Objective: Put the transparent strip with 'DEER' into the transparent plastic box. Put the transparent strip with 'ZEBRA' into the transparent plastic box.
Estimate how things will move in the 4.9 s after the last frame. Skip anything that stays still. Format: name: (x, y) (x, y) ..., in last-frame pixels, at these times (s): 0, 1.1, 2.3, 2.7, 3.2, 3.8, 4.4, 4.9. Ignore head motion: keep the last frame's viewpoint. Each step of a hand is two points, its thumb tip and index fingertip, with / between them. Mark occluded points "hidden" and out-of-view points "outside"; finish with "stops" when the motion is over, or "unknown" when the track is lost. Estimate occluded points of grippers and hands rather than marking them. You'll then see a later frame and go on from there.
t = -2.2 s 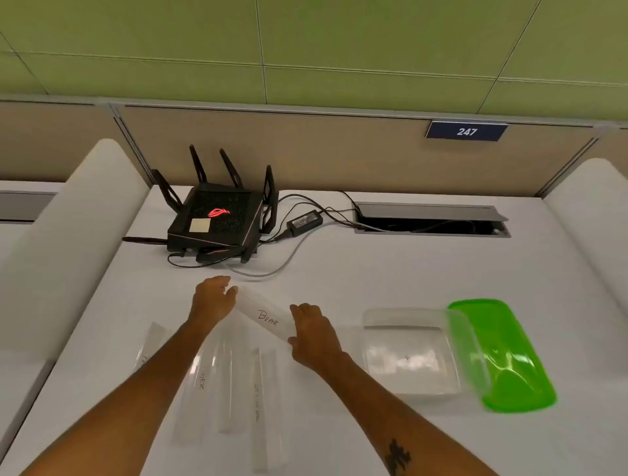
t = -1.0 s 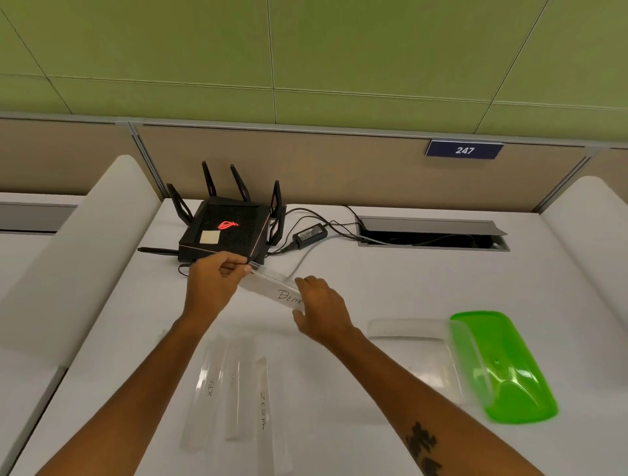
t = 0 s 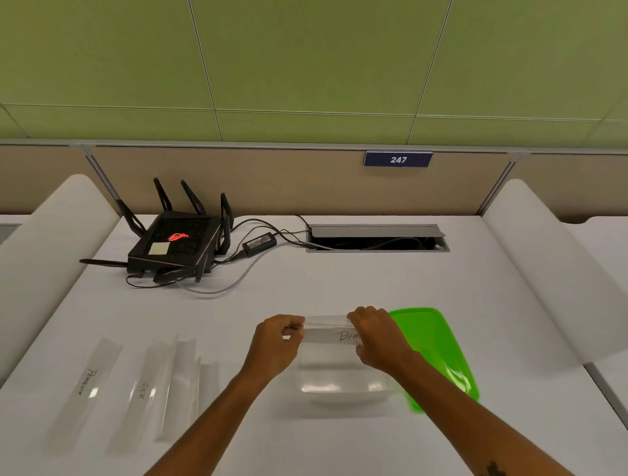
transparent strip labeled DEER: (332, 332) (340, 349) stops
transparent strip labeled ZEBRA: (207, 391) (207, 391) (207, 391) (207, 391) (207, 391) (199, 413) (206, 380) (238, 324)
left hand: (299, 331)/(302, 321) (327, 358)/(319, 359) (249, 326)/(249, 326) (204, 351)/(201, 344) (205, 356)/(207, 344) (210, 356)/(219, 343) (213, 331)/(208, 303) (226, 288)/(215, 261)
right hand: (362, 341)/(353, 322) (363, 348)/(352, 339) (295, 327)/(293, 319) (216, 404)/(229, 375) (186, 434)/(224, 395) (187, 432)/(219, 396) (193, 408)/(227, 367) (249, 348)/(264, 311)

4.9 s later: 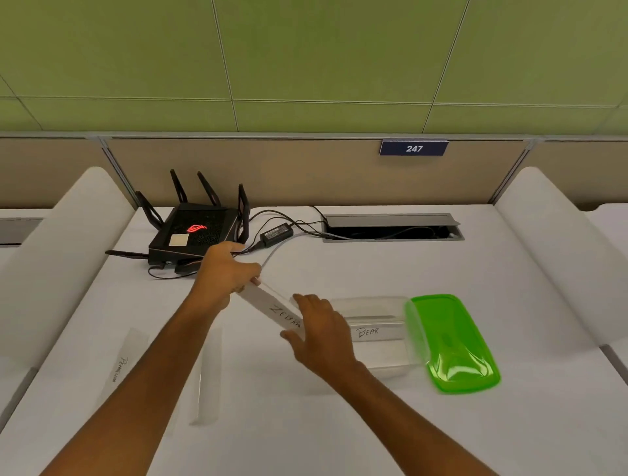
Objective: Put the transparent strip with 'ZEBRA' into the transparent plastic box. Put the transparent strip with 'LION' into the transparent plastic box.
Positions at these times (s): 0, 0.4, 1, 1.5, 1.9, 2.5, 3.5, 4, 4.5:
transparent strip labeled ZEBRA: (276, 309) (351, 306) (367, 332) (366, 348) (368, 354) (368, 359) stops
left hand: (260, 275)/(246, 249) (328, 281)/(318, 269) (348, 325)/(337, 316) (350, 336)/(341, 335) (356, 343)/(349, 340) (356, 346)/(347, 335) (247, 317)/(249, 320) (210, 320)/(209, 313) (216, 322)/(218, 317)
right hand: (284, 333)/(297, 297) (360, 327)/(362, 295) (385, 346)/(377, 321) (388, 355)/(379, 334) (379, 354)/(380, 339) (381, 357)/(379, 338) (286, 333)/(291, 324) (227, 394)/(240, 369) (226, 383)/(240, 365)

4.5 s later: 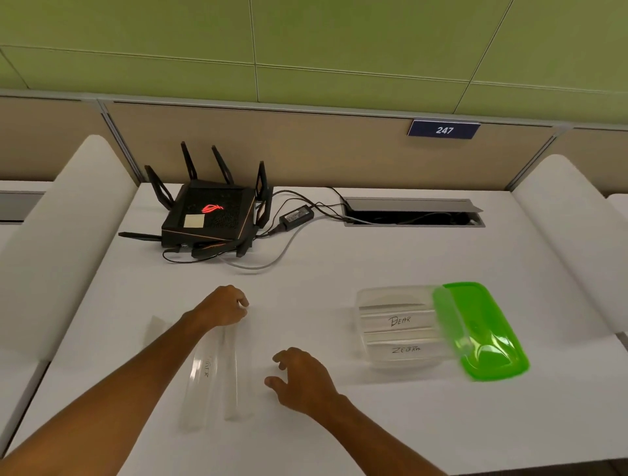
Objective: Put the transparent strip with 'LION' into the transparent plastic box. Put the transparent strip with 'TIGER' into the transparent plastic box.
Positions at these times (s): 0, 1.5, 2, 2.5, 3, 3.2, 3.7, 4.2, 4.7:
transparent strip labeled LION: (237, 365) (349, 275) (407, 306) (403, 325) (399, 339) (399, 341) (397, 345) (407, 348) (407, 348)
left hand: (245, 311)/(245, 305) (340, 254)/(341, 241) (396, 284)/(392, 284) (389, 317)/(391, 314) (395, 330)/(382, 330) (395, 331)/(385, 332) (393, 328)/(377, 324) (319, 317)/(323, 322) (217, 316)/(211, 312)
right hand: (265, 376)/(275, 357) (357, 305)/(368, 275) (421, 324)/(417, 298) (420, 341)/(411, 315) (418, 349)/(409, 331) (414, 347)/(408, 330) (405, 351)/(403, 322) (391, 295)/(389, 290) (285, 356)/(284, 339)

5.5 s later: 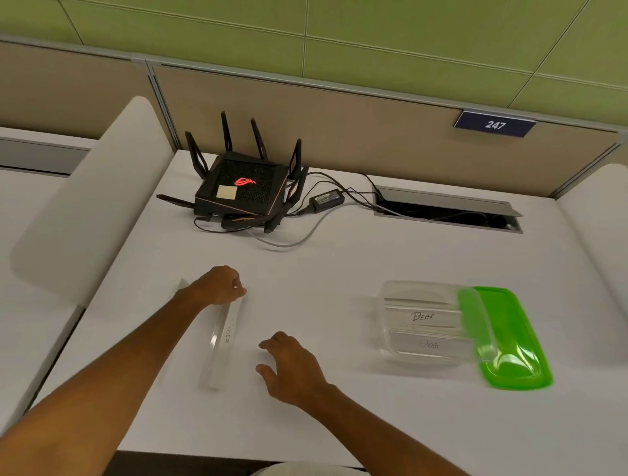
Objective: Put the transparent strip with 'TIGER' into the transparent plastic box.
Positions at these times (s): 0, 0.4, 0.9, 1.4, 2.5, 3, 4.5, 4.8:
transparent strip labeled TIGER: (224, 337) (224, 337) (256, 303) (332, 280) (435, 302) (427, 315) (425, 321) (425, 321)
left hand: (245, 289)/(236, 289) (244, 287)/(230, 290) (262, 261)/(254, 267) (316, 236)/(315, 239) (413, 313)/(405, 295) (420, 325)/(397, 310) (350, 286)/(342, 277) (276, 297)/(268, 286)
right hand: (258, 364)/(262, 341) (262, 352)/(268, 332) (257, 332)/(280, 302) (325, 295)/(340, 268) (441, 319)/(437, 287) (438, 323)/(429, 297) (401, 278)/(401, 275) (329, 308)/(327, 297)

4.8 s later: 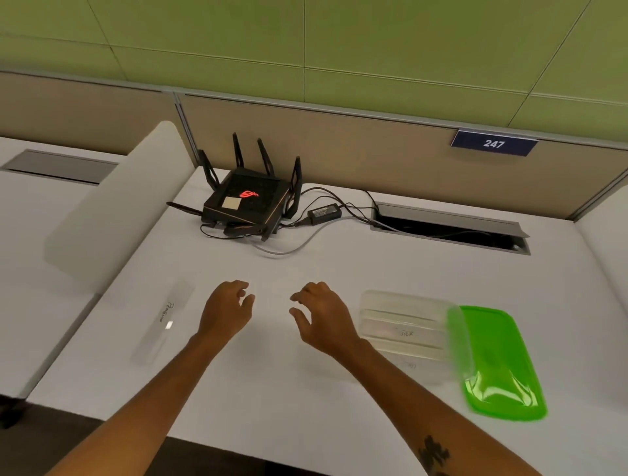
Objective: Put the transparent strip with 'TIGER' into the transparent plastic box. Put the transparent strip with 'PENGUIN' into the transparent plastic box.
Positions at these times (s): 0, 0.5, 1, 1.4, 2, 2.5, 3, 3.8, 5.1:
transparent strip labeled PENGUIN: (164, 320) (164, 320) (171, 305) (216, 295) (314, 282) (380, 293) (399, 330) (397, 349) (399, 362)
left hand: (253, 296)/(249, 285) (176, 313)/(160, 294) (174, 302)/(169, 302) (212, 275)/(211, 280) (297, 264)/(304, 262) (368, 283)/(362, 269) (379, 318)/(376, 305) (380, 336)/(372, 324) (414, 357)/(411, 338)
right hand: (296, 309)/(297, 298) (217, 342)/(218, 326) (217, 333)/(219, 320) (216, 310)/(238, 286) (300, 284)/(317, 264) (383, 316)/(387, 286) (415, 344)/(411, 317) (420, 363)/(411, 332) (469, 332)/(472, 323)

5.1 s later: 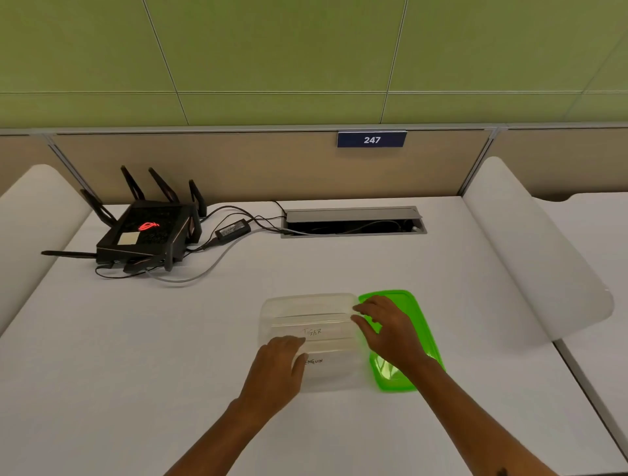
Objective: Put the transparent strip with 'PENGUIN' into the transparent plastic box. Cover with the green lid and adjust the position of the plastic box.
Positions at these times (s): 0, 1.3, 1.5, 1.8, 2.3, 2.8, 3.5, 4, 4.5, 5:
green plastic lid: (400, 340) (426, 296) (404, 281) (343, 293) (320, 329) (314, 331) stops
left hand: (306, 354)/(305, 336) (318, 355)/(313, 329) (318, 324)/(305, 294) (283, 309)/(276, 284) (270, 342)/(263, 322) (265, 342)/(260, 325) (264, 333)/(264, 325) (268, 302)/(270, 304) (265, 300)/(270, 310) (266, 302)/(267, 306)
right hand: (355, 317)/(356, 309) (476, 317)/(471, 306) (476, 289)/(473, 281) (413, 279)/(407, 274) (362, 312)/(366, 307) (356, 316)/(360, 311) (360, 313)/(359, 313) (356, 292)/(353, 293) stops

